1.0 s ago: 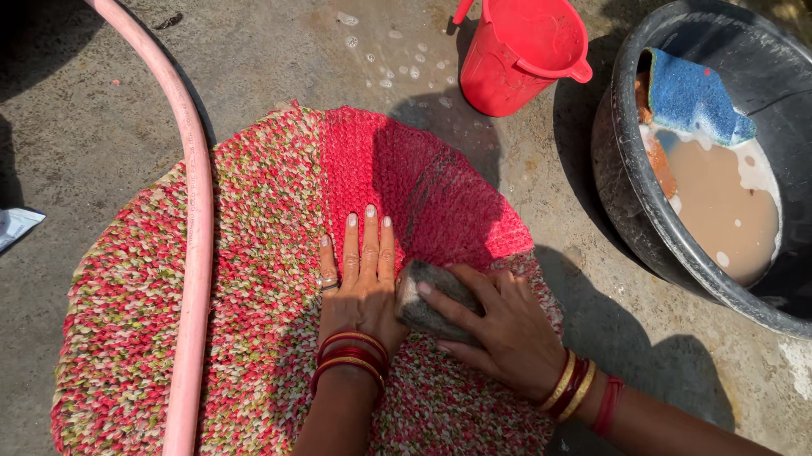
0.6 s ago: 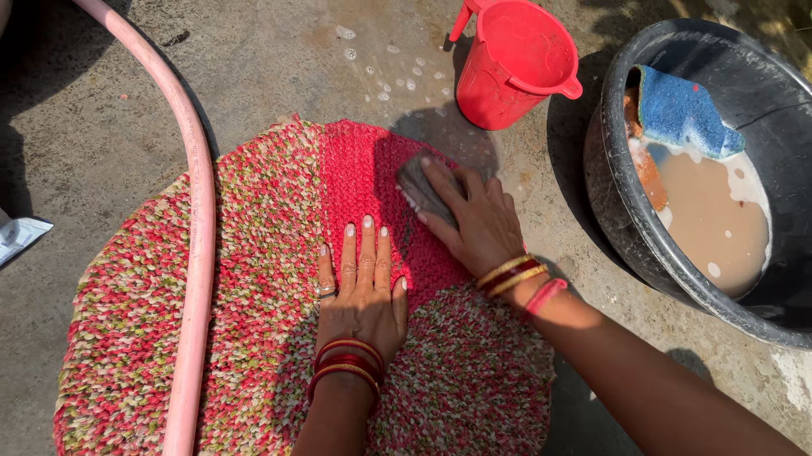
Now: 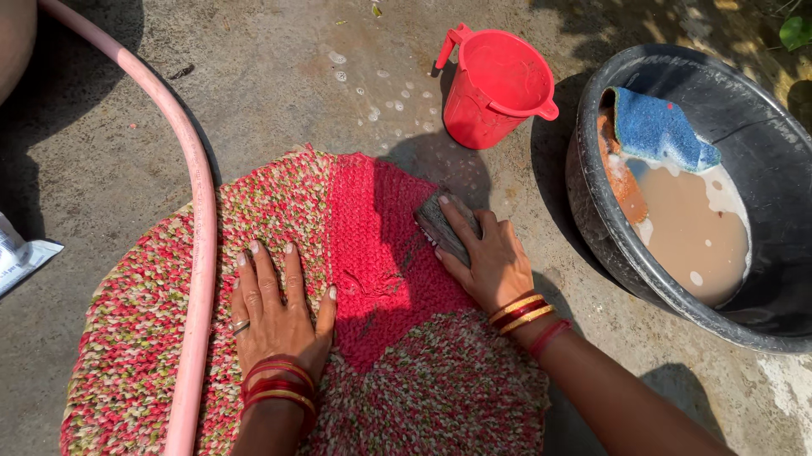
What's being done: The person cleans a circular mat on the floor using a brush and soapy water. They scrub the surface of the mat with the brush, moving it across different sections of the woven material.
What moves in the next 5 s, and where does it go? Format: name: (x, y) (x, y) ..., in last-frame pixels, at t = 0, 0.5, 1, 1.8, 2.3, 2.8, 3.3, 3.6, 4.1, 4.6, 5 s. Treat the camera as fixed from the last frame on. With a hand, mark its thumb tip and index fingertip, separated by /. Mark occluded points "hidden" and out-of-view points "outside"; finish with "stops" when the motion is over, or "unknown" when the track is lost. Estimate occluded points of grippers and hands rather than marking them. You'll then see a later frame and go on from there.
grey scrub brush: (445, 225) (490, 309) (450, 186) (466, 396) (457, 362) (467, 356) (444, 308) (458, 220) (456, 237) (447, 249) (477, 288)
round red and multicolored woven mat: (304, 361) (291, 336) (303, 346) stops
left hand: (331, 289)/(287, 245) (364, 280)/(361, 230) (419, 319)/(395, 272) (425, 327)/(401, 268) (427, 337)/(403, 270) (424, 345)/(403, 280) (423, 343)/(403, 277) (425, 338)/(403, 276) (426, 343)/(405, 280) (430, 347)/(405, 283) (307, 354)/(302, 292)
right hand: (440, 255)/(444, 199) (477, 334)/(506, 283) (438, 214)/(441, 167) (465, 419)/(450, 364) (451, 409)/(440, 352) (456, 406)/(446, 347) (436, 353)/(433, 299) (446, 248)/(446, 200) (449, 269)/(445, 222) (447, 287)/(438, 239) (463, 293)/(487, 245)

